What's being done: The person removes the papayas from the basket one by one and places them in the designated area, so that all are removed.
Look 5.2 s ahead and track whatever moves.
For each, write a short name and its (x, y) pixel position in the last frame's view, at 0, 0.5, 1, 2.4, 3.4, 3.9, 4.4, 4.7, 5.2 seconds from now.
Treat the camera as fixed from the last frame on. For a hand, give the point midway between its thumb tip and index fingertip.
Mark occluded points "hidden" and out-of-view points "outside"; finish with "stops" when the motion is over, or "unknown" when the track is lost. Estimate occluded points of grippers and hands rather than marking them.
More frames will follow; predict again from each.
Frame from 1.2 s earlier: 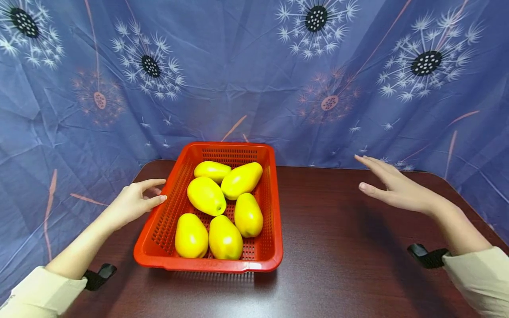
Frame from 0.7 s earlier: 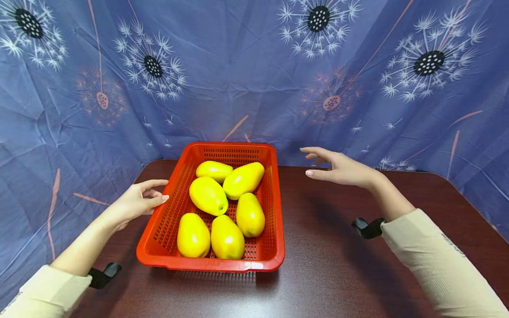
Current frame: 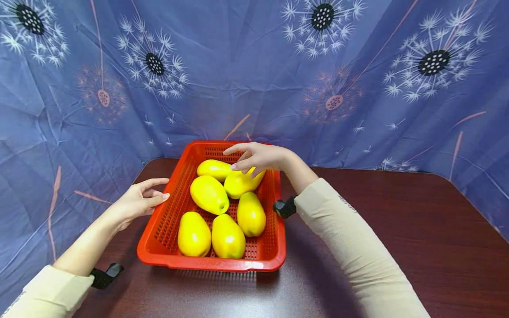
yellow papaya: (209, 194) (209, 194) (204, 198) (225, 164) (296, 163) (307, 180) (307, 180) (307, 176) (307, 175)
right hand: (232, 162) (208, 181) (201, 187) (231, 150) (309, 149) (318, 169) (317, 170) (317, 166) (318, 166)

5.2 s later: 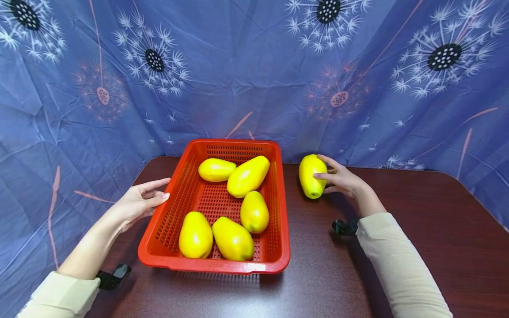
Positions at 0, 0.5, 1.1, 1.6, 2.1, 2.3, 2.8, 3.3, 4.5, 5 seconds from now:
yellow papaya: (248, 177) (248, 177) (248, 177) (248, 177) (248, 177) (248, 177) (248, 177) (240, 181) (237, 182) (233, 177)
right hand: (322, 164) (321, 167) (324, 161) (310, 141) (266, 145) (259, 149) (253, 157) (247, 168) (241, 168) (237, 162)

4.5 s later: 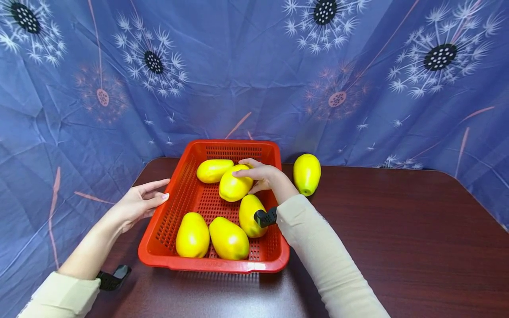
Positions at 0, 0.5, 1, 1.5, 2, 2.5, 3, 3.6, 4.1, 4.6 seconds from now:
yellow papaya: (236, 182) (232, 177) (233, 168) (243, 158) (268, 157) (294, 158) (329, 163) (340, 183) (339, 185) (338, 177)
right hand: (240, 168) (236, 162) (237, 152) (249, 143) (277, 141) (303, 144) (338, 151) (350, 172) (348, 173) (345, 166)

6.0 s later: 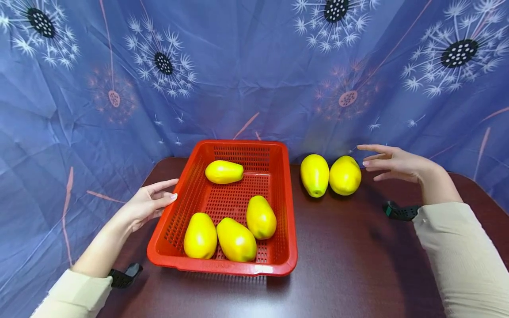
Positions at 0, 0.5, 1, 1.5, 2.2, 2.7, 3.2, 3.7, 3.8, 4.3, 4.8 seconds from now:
yellow papaya: (261, 217) (261, 217) (261, 217) (261, 217) (254, 217) (250, 211) (253, 195) (269, 184) (275, 181) (308, 167) (360, 165)
right hand: (367, 155) (322, 154) (270, 184) (255, 210) (244, 214) (243, 204) (251, 187) (270, 174) (275, 171) (313, 157) (368, 153)

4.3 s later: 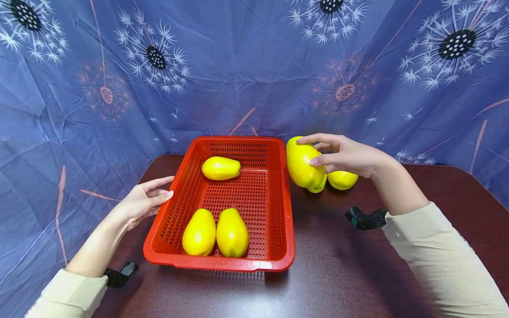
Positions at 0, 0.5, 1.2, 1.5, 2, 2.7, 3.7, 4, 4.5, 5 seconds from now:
yellow papaya: (305, 163) (358, 160) (390, 178) (384, 187) (378, 187) (374, 174) (371, 172) stops
right hand: (310, 152) (365, 147) (400, 169) (392, 180) (388, 178) (381, 165) (378, 163) (378, 163) (388, 155) (368, 131)

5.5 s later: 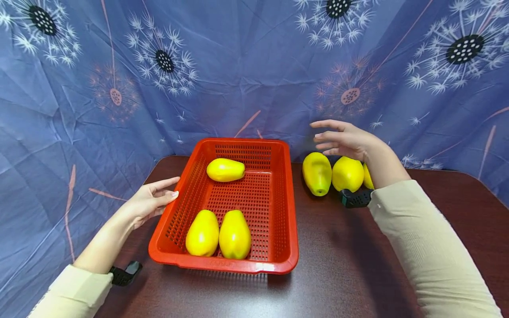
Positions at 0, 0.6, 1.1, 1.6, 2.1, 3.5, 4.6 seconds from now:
yellow papaya: (225, 170) (225, 170) (225, 170) (225, 170) (225, 170) (222, 173) (224, 153)
right hand: (319, 129) (268, 133) (240, 144) (230, 152) (229, 156) (218, 171) (226, 145)

